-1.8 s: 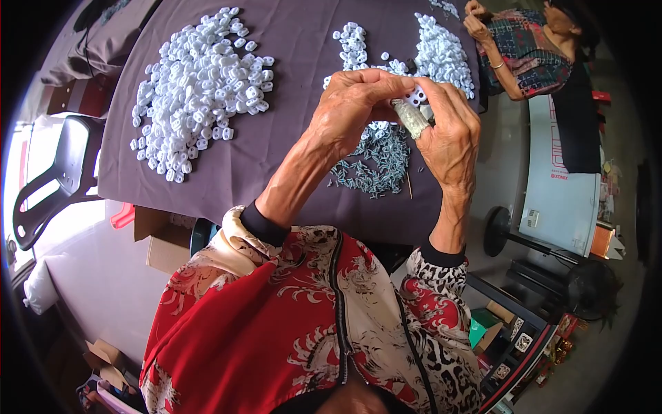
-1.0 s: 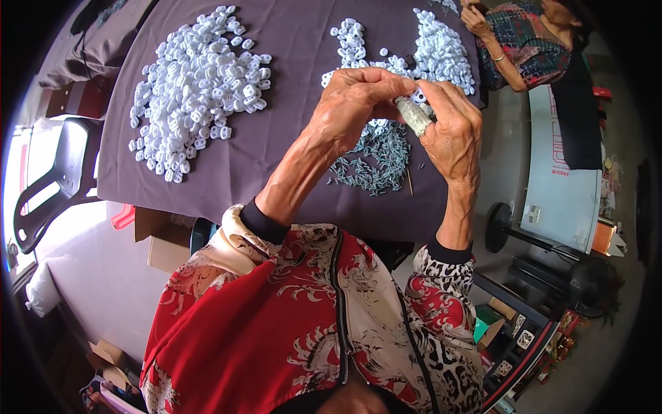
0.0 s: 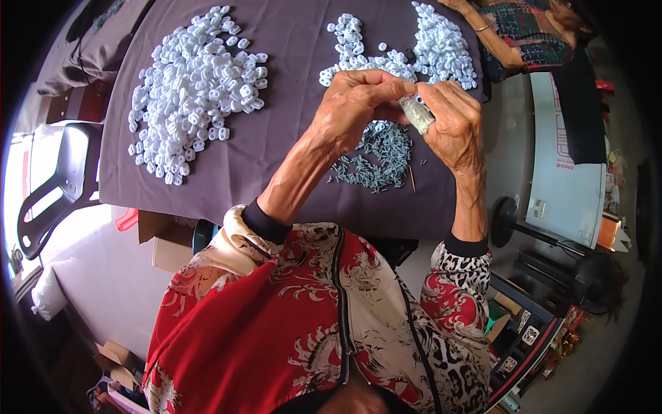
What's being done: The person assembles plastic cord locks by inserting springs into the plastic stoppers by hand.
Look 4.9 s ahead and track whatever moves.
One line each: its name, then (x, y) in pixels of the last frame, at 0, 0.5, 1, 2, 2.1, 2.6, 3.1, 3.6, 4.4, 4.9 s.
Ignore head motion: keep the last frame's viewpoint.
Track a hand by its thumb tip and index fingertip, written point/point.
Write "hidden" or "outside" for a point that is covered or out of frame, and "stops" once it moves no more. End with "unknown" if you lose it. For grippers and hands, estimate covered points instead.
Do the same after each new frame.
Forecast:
white plastic cord lock: (418, 98) (359, 59) hidden hidden hidden hidden hidden hidden hidden hidden
small white plastic plunger insert: hidden hidden hidden hidden hidden hidden (356, 120) (367, 116) (388, 113) (388, 109)
left hand: (407, 85)/(410, 93) (344, 50)/(352, 55) (223, 64)/(220, 56) (333, 102)/(333, 95) (332, 103)/(334, 95) (332, 104)/(331, 98) (351, 118)/(358, 117) (368, 118)/(367, 121) (392, 120)/(391, 109) (389, 114)/(391, 102)
right hand: (421, 105)/(420, 84) (412, 115)/(423, 92) (380, 151)/(382, 141) (373, 148)/(371, 142) (375, 150)/(372, 142) (373, 150)/(368, 141) (392, 130)/(389, 116) (393, 123)/(390, 109) (417, 123)/(412, 112) (422, 120)/(410, 100)

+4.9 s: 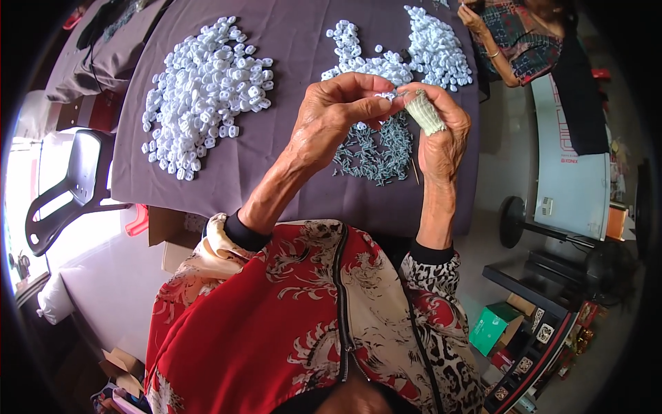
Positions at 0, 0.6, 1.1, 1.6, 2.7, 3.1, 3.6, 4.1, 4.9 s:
small white plastic plunger insert: (385, 96) (386, 94) hidden hidden (388, 70) (393, 70) (392, 72) (390, 74) (384, 70)
small metal spring: (400, 94) (397, 91) hidden hidden (399, 73) (404, 69) (402, 72) (397, 75) (391, 71)
left hand: (386, 100)/(387, 91) (388, 100)/(389, 97) (392, 92)/(393, 93) (383, 90)/(382, 92) (388, 73)/(387, 66) (391, 73)/(393, 66) (392, 76)/(393, 70) (391, 80)/(392, 71) (386, 74)/(386, 69)
right hand: (417, 105)/(404, 88) (415, 101)/(403, 84) (409, 100)/(407, 89) (398, 96)/(397, 87) (418, 77)/(408, 68) (425, 81)/(412, 65) (411, 78)/(409, 68) (405, 80)/(401, 67) (405, 76)/(398, 66)

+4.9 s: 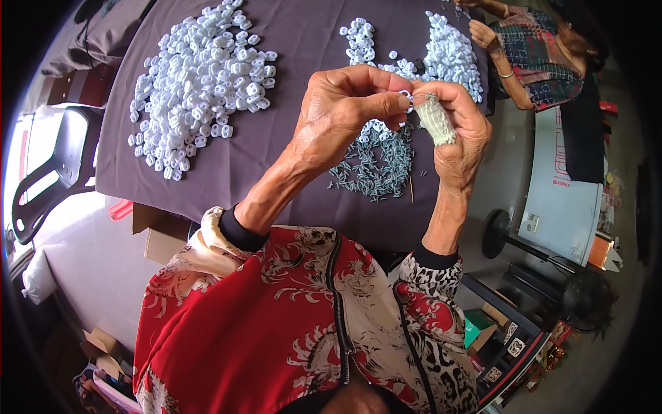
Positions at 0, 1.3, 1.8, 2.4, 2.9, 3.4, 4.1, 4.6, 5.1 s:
small white plastic plunger insert: (405, 96) (402, 63) (434, 87) stops
small metal spring: (413, 97) (413, 61) (445, 86) (444, 92) (451, 94) (450, 93) hidden hidden hidden
left hand: (407, 102)/(407, 94) (405, 68)/(404, 60) (435, 87)/(436, 80) (435, 96)/(438, 90) (443, 97)/(442, 94) stops
right hand: (426, 105)/(421, 93) (384, 113)/(380, 107) (464, 104)/(460, 86) (471, 130)/(453, 89) (473, 98)/(473, 74) (473, 100)/(472, 71) (474, 107)/(466, 68) (470, 107)/(464, 72) (474, 115)/(466, 76)

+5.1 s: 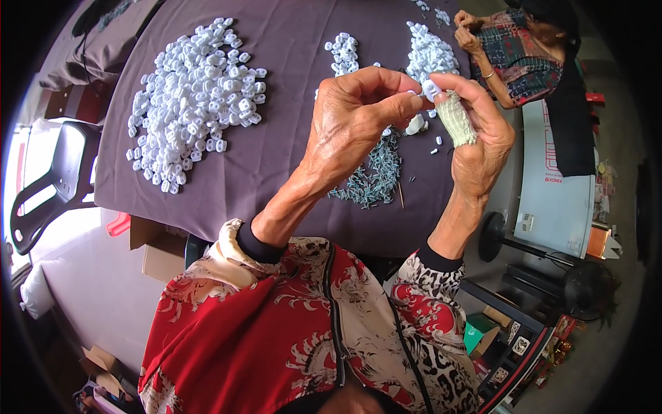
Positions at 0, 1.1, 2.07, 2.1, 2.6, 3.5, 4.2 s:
white plastic cord lock housing: (431, 90) (420, 93) (425, 84) (426, 84) (424, 85) (418, 91) (416, 93)
left hand: (416, 98)/(416, 96) (414, 100)/(412, 86) (415, 103)/(412, 86) (416, 103)/(412, 87) (416, 104)/(410, 81) (415, 105)/(410, 81) (409, 103)/(408, 92)
right hand: (451, 113)/(439, 77) (439, 118)/(430, 83) (438, 98)/(436, 71) (438, 99)/(437, 72) (436, 103)/(434, 75) (439, 111)/(428, 77) (429, 102)/(428, 82)

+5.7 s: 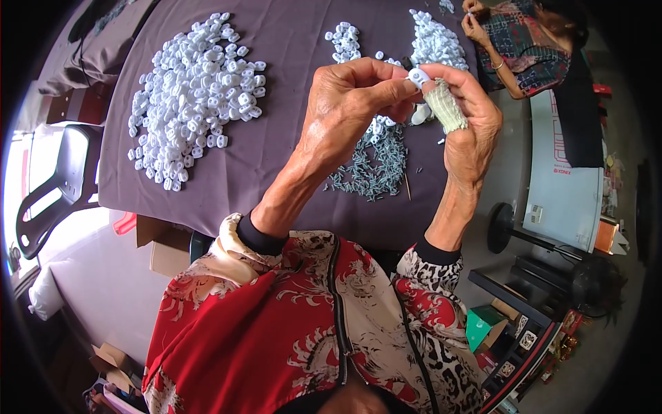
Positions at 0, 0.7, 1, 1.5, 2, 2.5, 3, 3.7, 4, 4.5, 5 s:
white plastic cord lock housing: (419, 77) (422, 75) (421, 74) (415, 70) (413, 70) (413, 68) (417, 85) (416, 86) stops
left hand: (412, 83)/(411, 84) (414, 82)/(415, 84) (413, 83)/(412, 81) (411, 79)/(408, 75) (408, 79)/(407, 78) (393, 63)/(402, 74) (407, 68)/(412, 82) (406, 70)/(409, 83) (403, 69)/(408, 81) (404, 72)/(411, 86) (405, 76)/(410, 87)

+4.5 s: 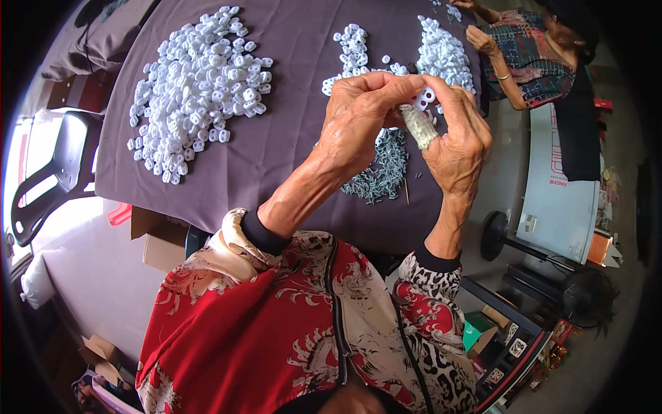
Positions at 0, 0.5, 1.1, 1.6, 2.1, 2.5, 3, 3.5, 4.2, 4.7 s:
white plastic cord lock housing: (425, 98) (426, 98) (426, 99) (425, 97) (429, 88) (428, 94) (457, 92) (440, 96) (437, 97) (437, 102)
left hand: (414, 79)/(420, 93) (415, 83)/(419, 94) (414, 84)/(420, 93) (414, 82)/(418, 95) (424, 89)/(426, 89) (425, 103)/(422, 102) (423, 99)/(420, 102) (420, 90)/(422, 89) (422, 93)/(423, 94) (427, 106)/(426, 106)
right hand: (426, 109)/(428, 79) (425, 107)/(431, 82) (424, 109)/(431, 85) (424, 107)/(430, 83) (440, 101)/(437, 83) (437, 102)/(433, 93) (461, 101)/(454, 84) (449, 103)/(445, 90) (440, 105)/(438, 87) (445, 107)/(441, 93)

